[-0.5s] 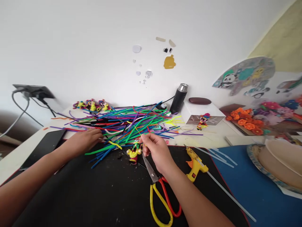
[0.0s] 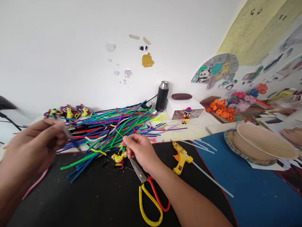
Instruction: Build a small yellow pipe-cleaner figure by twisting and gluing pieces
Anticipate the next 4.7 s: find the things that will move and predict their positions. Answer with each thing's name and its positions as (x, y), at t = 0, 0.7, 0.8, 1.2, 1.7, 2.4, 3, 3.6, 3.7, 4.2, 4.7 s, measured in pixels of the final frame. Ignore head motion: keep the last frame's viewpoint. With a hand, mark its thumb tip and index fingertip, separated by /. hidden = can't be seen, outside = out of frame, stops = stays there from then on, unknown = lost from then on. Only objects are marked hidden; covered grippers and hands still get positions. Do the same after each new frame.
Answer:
short yellow pipe cleaner with bare wire end: (121, 136) (132, 128) (131, 128) (133, 127) (129, 135) (122, 138) (122, 139) (144, 127) (143, 128) (140, 129) (138, 131)
slim silver metal blade tool: hidden (108, 131) (110, 132) (113, 138) (120, 145) (110, 133) (117, 139) (111, 129) (110, 129) (112, 132) (115, 133)
right hand: (123, 135)/(124, 146) (132, 127)/(132, 136) (131, 128)/(131, 136) (133, 126)/(134, 135) (127, 131)/(128, 140) (122, 136)/(125, 144) (120, 140)/(122, 143) (140, 122)/(141, 125) (139, 123)/(140, 126) (136, 125)/(138, 128) (134, 126)/(135, 130)

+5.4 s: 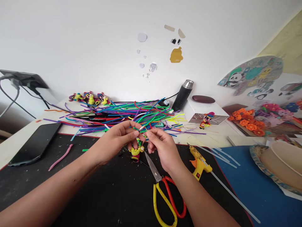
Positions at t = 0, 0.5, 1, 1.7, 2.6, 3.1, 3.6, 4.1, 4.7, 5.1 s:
left hand: (145, 131)/(142, 130) (145, 131)/(143, 132) (144, 132)/(142, 131) (143, 132)/(141, 131) (144, 133)/(143, 134) (146, 132)/(144, 135) (140, 127)/(141, 137) (144, 131)/(141, 137) (145, 130)/(141, 133) (145, 130)/(140, 133)

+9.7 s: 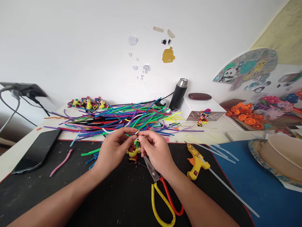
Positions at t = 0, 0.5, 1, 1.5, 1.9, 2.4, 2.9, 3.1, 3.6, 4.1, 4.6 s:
short yellow pipe cleaner with bare wire end: (138, 136) (138, 137) (138, 138) (137, 138) (132, 139) (137, 144) (140, 142) (140, 138) (139, 130) (135, 128) (138, 129)
slim silver metal blade tool: (136, 133) (137, 133) (136, 135) (135, 133) (128, 129) (133, 133) (136, 138) (136, 139) (136, 142) (139, 140) (138, 139)
left hand: (138, 136)/(137, 133) (138, 136)/(138, 134) (136, 136)/(138, 136) (138, 134)/(137, 134) (132, 130)/(131, 128) (136, 134)/(136, 134) (138, 140)/(137, 138) (138, 142)/(138, 141) (140, 143)/(142, 143) (142, 142)/(139, 140) (139, 142)/(138, 142)
right hand: (139, 136)/(137, 137) (138, 138)/(135, 136) (138, 138)/(135, 137) (135, 139)/(134, 135) (130, 146)/(131, 133) (136, 142)/(135, 130) (136, 142)/(135, 135) (137, 141)/(137, 138) (136, 139)/(141, 140) (143, 131)/(143, 132) (138, 138)/(138, 136)

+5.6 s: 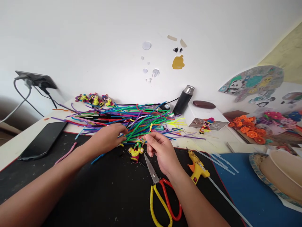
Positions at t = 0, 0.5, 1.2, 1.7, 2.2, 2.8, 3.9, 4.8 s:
short yellow pipe cleaner with bare wire end: (151, 130) (149, 131) (147, 129) (141, 133) (139, 129) (138, 139) (140, 139) (142, 140)
left hand: (126, 138)/(126, 138) (144, 142)/(140, 145) (144, 141)/(140, 145) (137, 144)/(137, 149) (142, 139)/(138, 145) (137, 138)/(138, 140) (139, 141)/(136, 144) (146, 143)/(141, 149)
right hand: (145, 134)/(144, 139) (145, 135)/(145, 139) (143, 136)/(144, 140) (139, 140)/(141, 145) (142, 137)/(142, 141) (139, 142)/(139, 145) (142, 138)/(142, 141) (143, 139)/(144, 143)

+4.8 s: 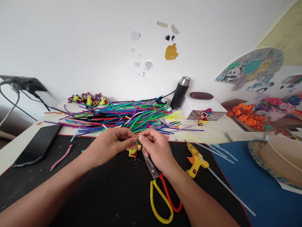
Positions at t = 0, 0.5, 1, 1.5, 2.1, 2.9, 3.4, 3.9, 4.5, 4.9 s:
short yellow pipe cleaner with bare wire end: (137, 137) (139, 136) (137, 136) (131, 141) (131, 143) (135, 142) (134, 141) (132, 142) stops

